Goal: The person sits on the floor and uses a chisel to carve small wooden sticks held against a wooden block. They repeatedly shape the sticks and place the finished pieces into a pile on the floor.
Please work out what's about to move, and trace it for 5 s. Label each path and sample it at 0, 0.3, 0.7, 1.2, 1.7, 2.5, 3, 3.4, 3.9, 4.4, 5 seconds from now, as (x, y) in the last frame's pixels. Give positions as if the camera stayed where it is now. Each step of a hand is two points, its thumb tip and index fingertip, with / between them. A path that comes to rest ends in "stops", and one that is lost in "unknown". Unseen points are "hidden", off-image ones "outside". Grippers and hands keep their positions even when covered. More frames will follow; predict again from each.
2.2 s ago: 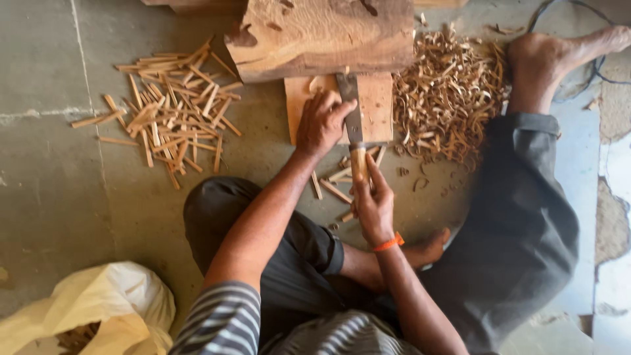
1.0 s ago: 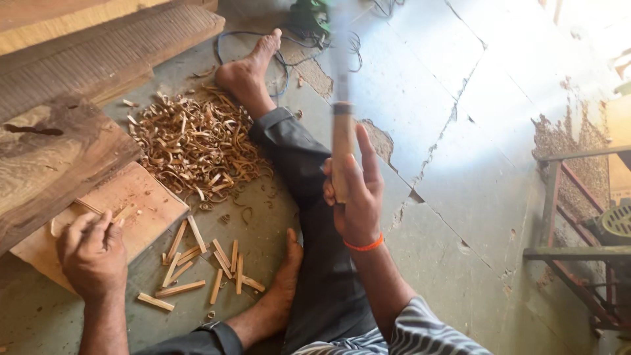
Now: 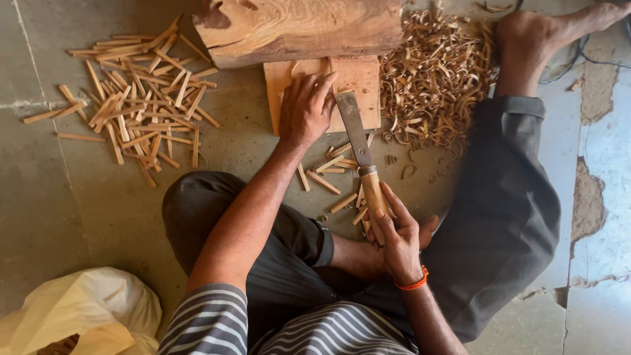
chisel with wooden handle: (367, 169) (368, 171) (372, 171) (371, 170) (371, 171) (356, 156) (353, 133) (436, 115) (371, 165) (378, 162) (351, 131)
small wooden stick: (332, 75) (335, 73) (335, 75) (336, 71) (337, 73) (333, 74) (327, 60) (326, 26) (330, 67) (332, 65) (327, 64)
left hand: (329, 99)/(330, 73) (329, 100)/(336, 71) (329, 101)/(337, 75) (330, 101)/(337, 80) (329, 101)/(337, 81) (330, 95)/(337, 94) (332, 102)/(339, 99) (342, 81)/(336, 68) (338, 96)/(336, 73) (339, 97)/(342, 81) (333, 95)/(343, 88)
right hand: (377, 212)/(381, 186) (378, 216)/(385, 189) (381, 213)/(390, 187) (379, 213)/(387, 187) (381, 213)/(388, 188) (360, 190)/(369, 165) (354, 182)/(364, 157) (417, 180)/(433, 153) (379, 208)/(386, 183) (383, 208)/(392, 183) (354, 182)/(364, 157)

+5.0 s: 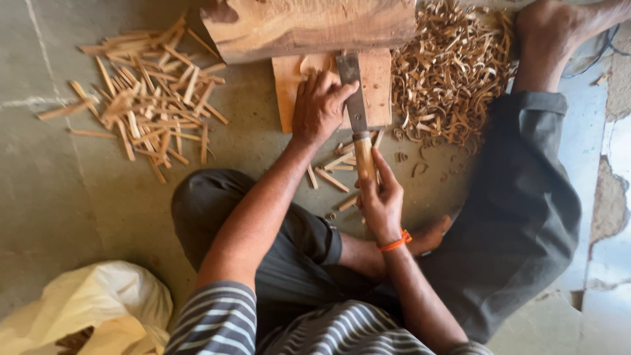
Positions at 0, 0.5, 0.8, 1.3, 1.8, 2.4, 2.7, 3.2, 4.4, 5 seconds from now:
chisel with wooden handle: (361, 134) (366, 128) (409, 160) (382, 170) (364, 141) (358, 133) (395, 145) (423, 162) (417, 153) (404, 151)
small wooden stick: (337, 65) (341, 73) (344, 77) (352, 83) (344, 67) (342, 71) (340, 73) (407, 92) (407, 92) (374, 77)
left hand: (342, 96)/(354, 89) (348, 96)/(349, 81) (354, 97)/(350, 83) (348, 98)/(349, 84) (344, 94)/(352, 90) (343, 96)/(350, 86) (343, 93)/(335, 75) (351, 69)/(346, 56) (333, 70)/(336, 58) (334, 103)/(335, 84)
right hand: (364, 185)/(374, 159) (373, 175)/(380, 152) (405, 205)/(419, 179) (391, 213)/(396, 188) (369, 183)/(379, 157) (364, 170)/(372, 145) (395, 192)/(402, 165) (419, 200)/(427, 177) (411, 192)/(418, 170) (400, 194)/(408, 171)

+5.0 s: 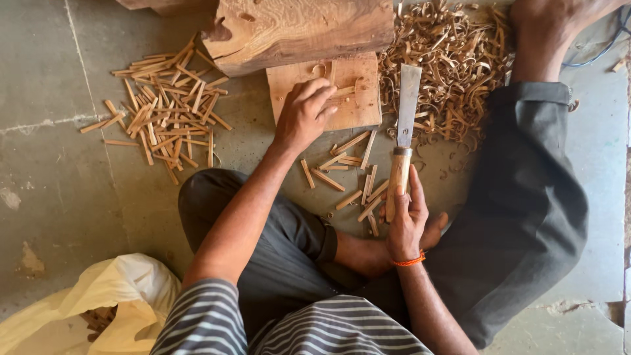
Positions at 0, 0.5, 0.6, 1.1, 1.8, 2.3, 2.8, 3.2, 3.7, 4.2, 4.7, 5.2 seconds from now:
chisel with wooden handle: (402, 149) (380, 158) (378, 158) (360, 166) (353, 155) (395, 146) (385, 143) (391, 140) (381, 162) (386, 163) (389, 160) (388, 157)
small wooden stick: (332, 75) (317, 78) (314, 78) (307, 73) (305, 71) (304, 74) (308, 76) (291, 75) (280, 154) outside (243, 207) (148, 119)
left hand: (332, 110)/(331, 92) (335, 106)/(331, 97) (336, 104)/(332, 96) (334, 99)/(337, 97) (332, 102)/(335, 99) (334, 101)/(329, 93) (332, 102)/(334, 94) (317, 90)/(317, 82) (287, 110)/(278, 88) (309, 160)/(270, 154) (248, 174)/(246, 151) (177, 111)/(167, 98)
right hand: (400, 192)/(411, 169) (381, 199)/(393, 175) (379, 199)/(391, 175) (365, 204)/(377, 179) (355, 184)/(365, 161) (393, 189)/(401, 165) (397, 179)/(405, 155) (398, 186)/(411, 161) (387, 198)/(394, 177) (392, 198)/(399, 176) (395, 195)/(400, 174) (394, 191)/(399, 170)

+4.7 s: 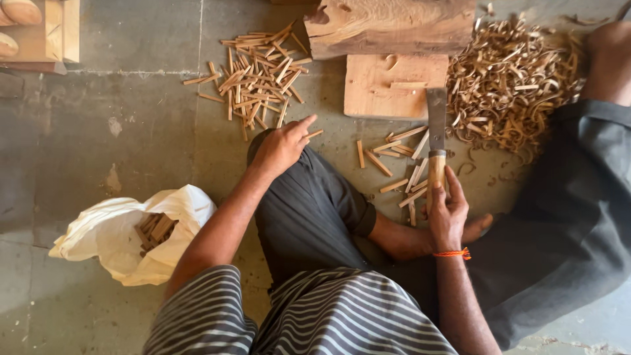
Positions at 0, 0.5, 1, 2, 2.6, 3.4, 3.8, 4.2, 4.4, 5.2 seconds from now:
chisel with wooden handle: (437, 152) (436, 148) (437, 149) (446, 146) (471, 166) (470, 175) (457, 162) (429, 126) outside outside
small wooden stick: (312, 135) (247, 63) (247, 50) hidden hidden hidden hidden hidden hidden hidden
small wooden stick: (420, 145) (420, 145) (420, 145) (420, 145) (424, 146) (391, 92) (391, 80) (391, 81) stops
left hand: (306, 137)/(309, 115) (259, 75)/(253, 64) (247, 68)/(249, 64) (427, 72)/(422, 75) (420, 157)/(424, 149) (390, 116)/(390, 94) (391, 100)/(389, 84) (382, 102)/(385, 88) (376, 103)/(381, 91) (389, 107)/(393, 102)
right hand: (436, 185)/(444, 168) (435, 180)/(444, 164) (436, 180)/(446, 165) (454, 176)/(455, 163) (460, 201)/(470, 189) (456, 206)/(463, 193) (446, 198)/(453, 184) (439, 172)/(446, 159) (616, 300)/outside outside

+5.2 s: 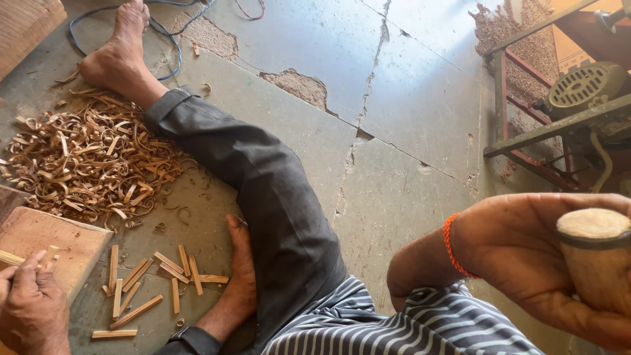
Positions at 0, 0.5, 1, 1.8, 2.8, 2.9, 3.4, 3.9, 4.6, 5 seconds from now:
chisel with wooden handle: (597, 247) (179, 202) (142, 275) (154, 271) (153, 266) (149, 272) (152, 268) (114, 268) (101, 277) (137, 242)
small wooden stick: (12, 259) (18, 245) (13, 259) (15, 258) (25, 253) (22, 253) (30, 248) (21, 243) (24, 252) (26, 258)
left hand: (45, 272)/(40, 264) (72, 252)/(31, 244) (60, 264)/(20, 261) (54, 265)/(26, 262) (56, 261)/(54, 259) (55, 260)/(60, 260) (55, 262)/(57, 255) (65, 260)/(65, 250) (65, 272)/(60, 260) (74, 262)/(48, 257)
right hand: (114, 42)/outside (202, 248)/(195, 221) (171, 296)/(164, 267) (183, 289)/(176, 262) (183, 283)/(173, 259) (180, 285)/(172, 260) (179, 286)/(170, 260) (153, 285)/(145, 260) (125, 288)/(119, 263) (168, 262)/(158, 238)

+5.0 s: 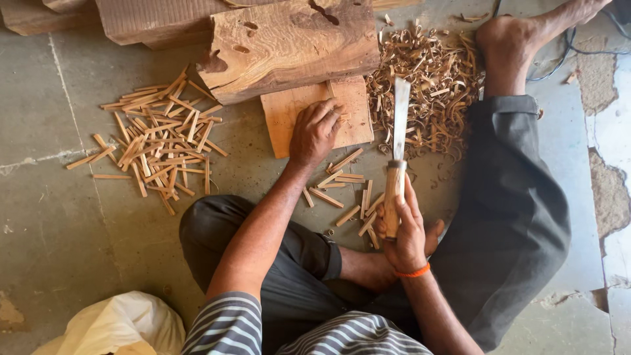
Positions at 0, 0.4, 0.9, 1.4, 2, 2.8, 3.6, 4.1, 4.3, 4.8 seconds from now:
chisel with wooden handle: (396, 163) (380, 184) (370, 184) (370, 183) (351, 148) (359, 145) (436, 158) (441, 160) (400, 171) (390, 175)
small wooden stick: (329, 93) (335, 91) (336, 91) (334, 90) (333, 91) (332, 93) (344, 94) (344, 94) (344, 94) (333, 91)
left hand: (342, 123)/(342, 107) (340, 118)/(340, 107) (338, 119)/(342, 105) (338, 119)/(342, 104) (336, 116)/(347, 110) (339, 113)/(342, 95) outside (356, 74)/(360, 68) (340, 116)/(345, 101) (343, 120)/(341, 108)
right hand: (399, 198)/(401, 173) (387, 221)/(391, 195) (377, 221)/(384, 196) (374, 219)/(384, 195) (356, 175)/(366, 152) (373, 173)/(373, 154) (440, 192)/(441, 169) (435, 198)/(441, 174) (406, 209)/(408, 183) (390, 208)/(396, 183)

